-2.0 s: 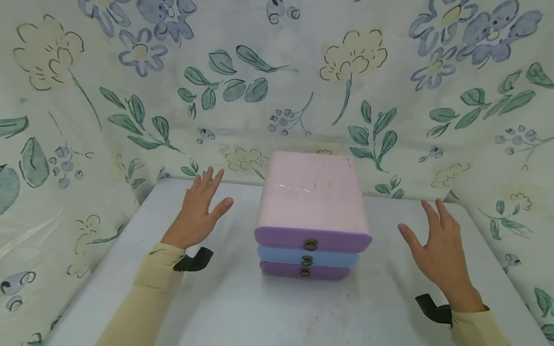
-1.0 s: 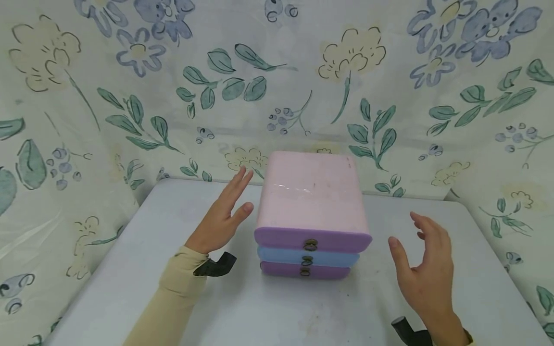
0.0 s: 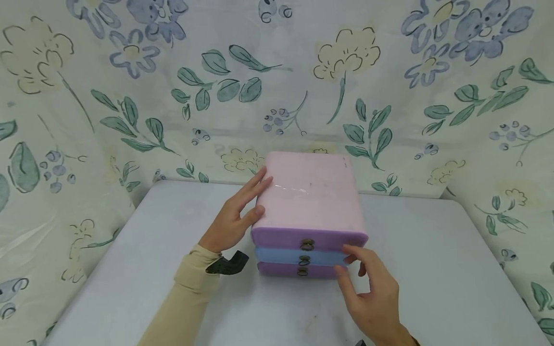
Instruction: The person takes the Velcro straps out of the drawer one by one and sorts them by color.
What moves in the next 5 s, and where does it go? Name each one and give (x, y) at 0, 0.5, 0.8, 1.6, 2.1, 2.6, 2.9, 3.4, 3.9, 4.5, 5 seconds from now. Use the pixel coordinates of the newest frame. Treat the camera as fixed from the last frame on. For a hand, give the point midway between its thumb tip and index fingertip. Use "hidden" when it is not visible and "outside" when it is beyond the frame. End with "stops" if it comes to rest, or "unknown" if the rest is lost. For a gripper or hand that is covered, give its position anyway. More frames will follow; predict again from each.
purple plastic drawer: (308, 238) (308, 238) (308, 238) (308, 237) (308, 237) (308, 249) (309, 255) (309, 265) (310, 272) (311, 279) (311, 280)
right hand: (327, 253) (303, 254) (298, 252) (293, 247) (294, 248) (295, 260) (296, 267) (297, 278) (296, 289) (295, 300) (304, 300)

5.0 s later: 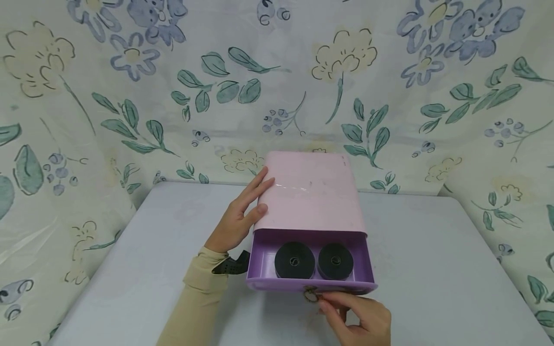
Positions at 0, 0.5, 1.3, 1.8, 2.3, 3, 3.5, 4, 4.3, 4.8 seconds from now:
black Velcro roll: (336, 261) (336, 261) (336, 261) (336, 261) (339, 258) (338, 258) (344, 251) (354, 244) (363, 241) (376, 241)
right hand: (307, 297) (349, 285) (336, 252) (324, 258) (322, 267) (324, 267) (330, 264) (341, 258) (347, 252) (362, 252)

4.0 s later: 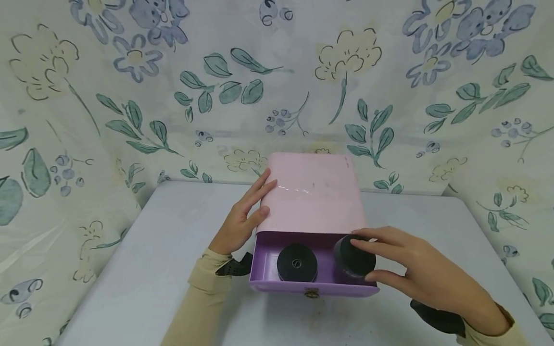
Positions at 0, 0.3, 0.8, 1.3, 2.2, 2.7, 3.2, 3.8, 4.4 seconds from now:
black Velcro roll: (355, 257) (363, 252) (376, 251) (388, 239) (385, 233) (382, 233) (380, 235) (380, 238) (378, 243)
right hand: (343, 261) (349, 255) (364, 255) (374, 243) (369, 235) (365, 235) (363, 236) (363, 238) (362, 242)

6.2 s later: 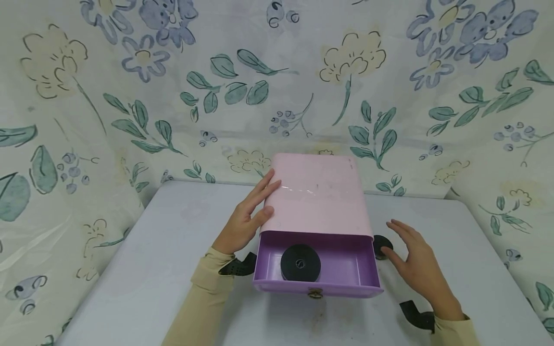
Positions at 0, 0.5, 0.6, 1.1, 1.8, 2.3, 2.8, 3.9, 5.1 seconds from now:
black Velcro roll: (300, 263) (300, 263) (300, 263) (300, 263) (300, 263) (300, 263) (300, 263) (308, 260) (319, 259)
right hand: (369, 236) (373, 233) (375, 234) (377, 239) (347, 244) (319, 252) (297, 260) (297, 256) (311, 268)

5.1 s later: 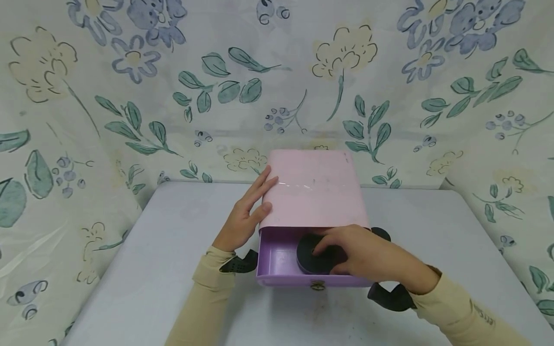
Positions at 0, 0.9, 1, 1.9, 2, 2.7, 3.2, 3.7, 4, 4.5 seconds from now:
black Velcro roll: (317, 254) (318, 253) (318, 252) (329, 251) (331, 250) (372, 237) (389, 230) (393, 227) stops
right hand: (309, 263) (306, 257) (305, 255) (316, 251) (320, 250) (359, 234) (376, 229) stops

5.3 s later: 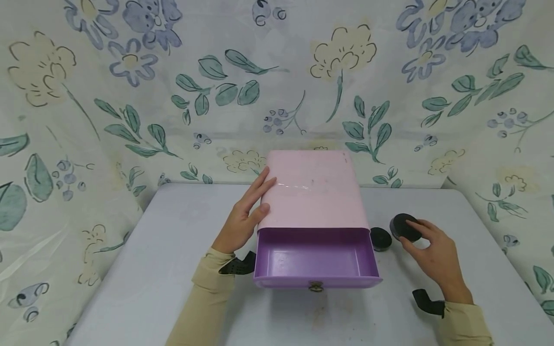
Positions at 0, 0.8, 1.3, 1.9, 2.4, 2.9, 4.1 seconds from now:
black Velcro roll: (405, 229) (406, 234) stops
right hand: (388, 230) (390, 235) (391, 239) (390, 240) (391, 239) (390, 229) (391, 241)

